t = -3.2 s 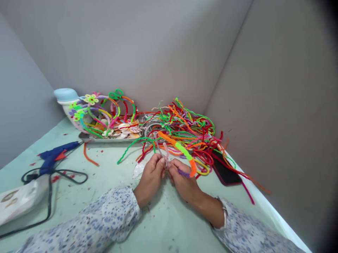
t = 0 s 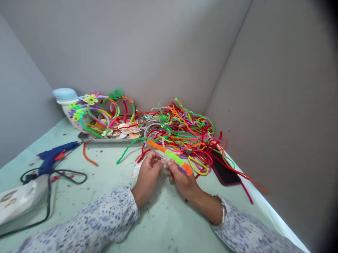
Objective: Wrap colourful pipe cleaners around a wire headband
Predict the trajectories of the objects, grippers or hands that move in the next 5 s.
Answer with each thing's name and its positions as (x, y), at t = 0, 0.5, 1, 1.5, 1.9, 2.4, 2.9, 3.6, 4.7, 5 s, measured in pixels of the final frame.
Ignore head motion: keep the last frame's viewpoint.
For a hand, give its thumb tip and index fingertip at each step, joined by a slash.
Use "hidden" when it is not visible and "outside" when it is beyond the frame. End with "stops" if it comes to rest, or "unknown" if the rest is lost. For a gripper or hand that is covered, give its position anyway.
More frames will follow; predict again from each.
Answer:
wire headband wrapped in orange, green and purple: (176, 159) (181, 154) (176, 158) (174, 162) (174, 165) (171, 166) (210, 148) (186, 151) (176, 158) (176, 155)
pale pink pipe cleaner: (160, 155) (162, 157) (160, 157) (162, 162) (164, 163) (167, 163) (170, 164) (150, 165) stops
left hand: (164, 161)/(163, 160) (165, 160)/(166, 159) (162, 156)/(165, 159) (161, 158)/(165, 162) (161, 158)/(165, 163) (162, 159)/(164, 162) (174, 166)/(173, 173) (164, 162)/(162, 171) stops
right hand: (170, 164)/(169, 172) (169, 162)/(168, 171) (169, 166)/(168, 173) (170, 165)/(167, 171) (170, 164)/(170, 171) (170, 161)/(169, 169) (177, 157)/(174, 163) (167, 163)/(167, 173) stops

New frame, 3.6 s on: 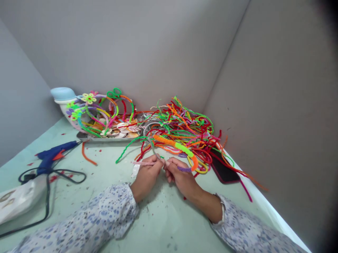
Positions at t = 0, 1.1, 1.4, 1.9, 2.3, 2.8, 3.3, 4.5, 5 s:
wire headband wrapped in orange, green and purple: (185, 150) (175, 156) (175, 153) (181, 146) (177, 147) (174, 150) (176, 146) (193, 138) (194, 137)
pale pink pipe cleaner: (149, 164) (150, 163) (149, 162) (150, 162) (150, 161) (151, 161) (157, 160) (161, 156) (162, 155)
left hand: (163, 160)/(161, 169) (162, 158)/(160, 171) (162, 160)/(161, 171) (162, 161)/(162, 170) (161, 162)/(162, 169) (163, 162)/(162, 169) (164, 162)/(167, 170) (163, 156)/(166, 163) (164, 156)/(167, 162)

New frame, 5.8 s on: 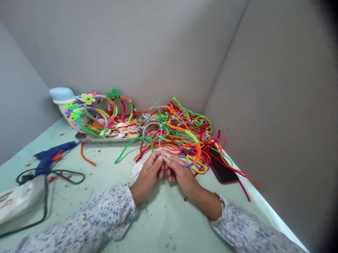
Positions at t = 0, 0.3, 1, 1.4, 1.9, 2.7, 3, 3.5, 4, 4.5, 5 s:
wire headband wrapped in orange, green and purple: (194, 138) (190, 142) (182, 146) (177, 150) (173, 156) (173, 157) (171, 160) (176, 153) (175, 156) (176, 155) (174, 158)
pale pink pipe cleaner: (163, 156) (166, 154) (169, 154) (167, 155) (167, 155) (168, 150) (169, 149) (167, 153) (165, 156) (165, 157) (164, 159)
left hand: (164, 156)/(167, 161) (163, 156)/(166, 162) (162, 158)/(162, 166) (162, 158)/(164, 165) (164, 159)/(163, 164) (163, 159)/(161, 164) (162, 160)/(161, 165) (162, 159)/(161, 166) (161, 162)/(159, 170) stops
right hand: (167, 159)/(167, 170) (166, 160)/(165, 170) (165, 163)/(164, 174) (166, 162)/(166, 172) (167, 164)/(165, 173) (167, 165)/(165, 173) (167, 167)/(165, 173) (167, 162)/(168, 173) (166, 166)/(166, 174) (166, 164)/(169, 175) (166, 167)/(166, 174)

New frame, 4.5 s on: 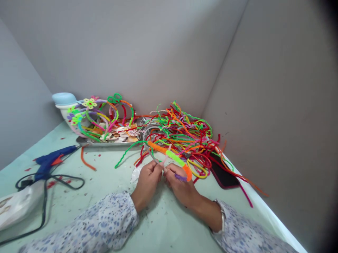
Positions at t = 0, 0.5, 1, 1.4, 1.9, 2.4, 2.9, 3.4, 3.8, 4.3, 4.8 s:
wire headband wrapped in orange, green and purple: (177, 160) (174, 163) (177, 158) (178, 157) (179, 156) (182, 152) (178, 159) (175, 162) (174, 165) (173, 164) (173, 167)
left hand: (162, 166)/(160, 175) (161, 166)/(161, 174) (162, 165)/(162, 172) (163, 163)/(163, 171) (164, 160)/(162, 170) (161, 164)/(164, 160) stops
right hand: (167, 169)/(169, 181) (166, 171)/(167, 179) (166, 169)/(167, 179) (165, 165)/(167, 175) (167, 164)/(167, 172) (167, 164)/(169, 172) (167, 164)/(169, 172) (168, 167)/(168, 173) (168, 166)/(169, 171) stops

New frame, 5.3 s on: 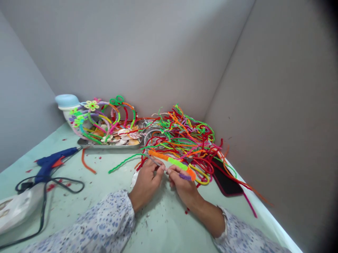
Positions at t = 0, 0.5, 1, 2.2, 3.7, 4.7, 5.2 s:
wire headband wrapped in orange, green and purple: (180, 165) (180, 162) (180, 162) (181, 166) (183, 150) (191, 136) (189, 137)
pale pink pipe cleaner: (161, 164) (163, 172) (163, 174) (151, 194) (162, 173) (165, 162) (169, 159)
left hand: (163, 166)/(167, 168) (162, 168)/(164, 174) (162, 170)/(162, 176) (164, 168)/(161, 178) (168, 160)/(165, 167) (174, 160)/(173, 166) (170, 159)/(168, 169)
right hand: (169, 169)/(169, 176) (168, 171)/(169, 179) (169, 172)/(169, 179) (169, 172)/(169, 181) (172, 161)/(173, 169) (175, 158)/(175, 166) (171, 162)/(171, 171)

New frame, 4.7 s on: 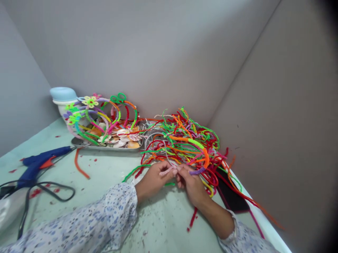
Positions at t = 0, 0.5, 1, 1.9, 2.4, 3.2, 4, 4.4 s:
wire headband wrapped in orange, green and purple: (198, 145) (196, 145) (193, 151) (201, 149) (202, 146) stops
pale pink pipe cleaner: (167, 171) (171, 168) (172, 171) (172, 169) (172, 162) (175, 160) (177, 160) (178, 160)
left hand: (178, 171)/(176, 176) (173, 168)/(171, 180) (169, 170)/(166, 179) (173, 171)/(171, 179) (174, 166)/(176, 171) stops
right hand: (178, 167)/(178, 176) (174, 172)/(173, 181) (173, 174)/(173, 183) (174, 172)/(175, 182) (177, 170)/(175, 178) stops

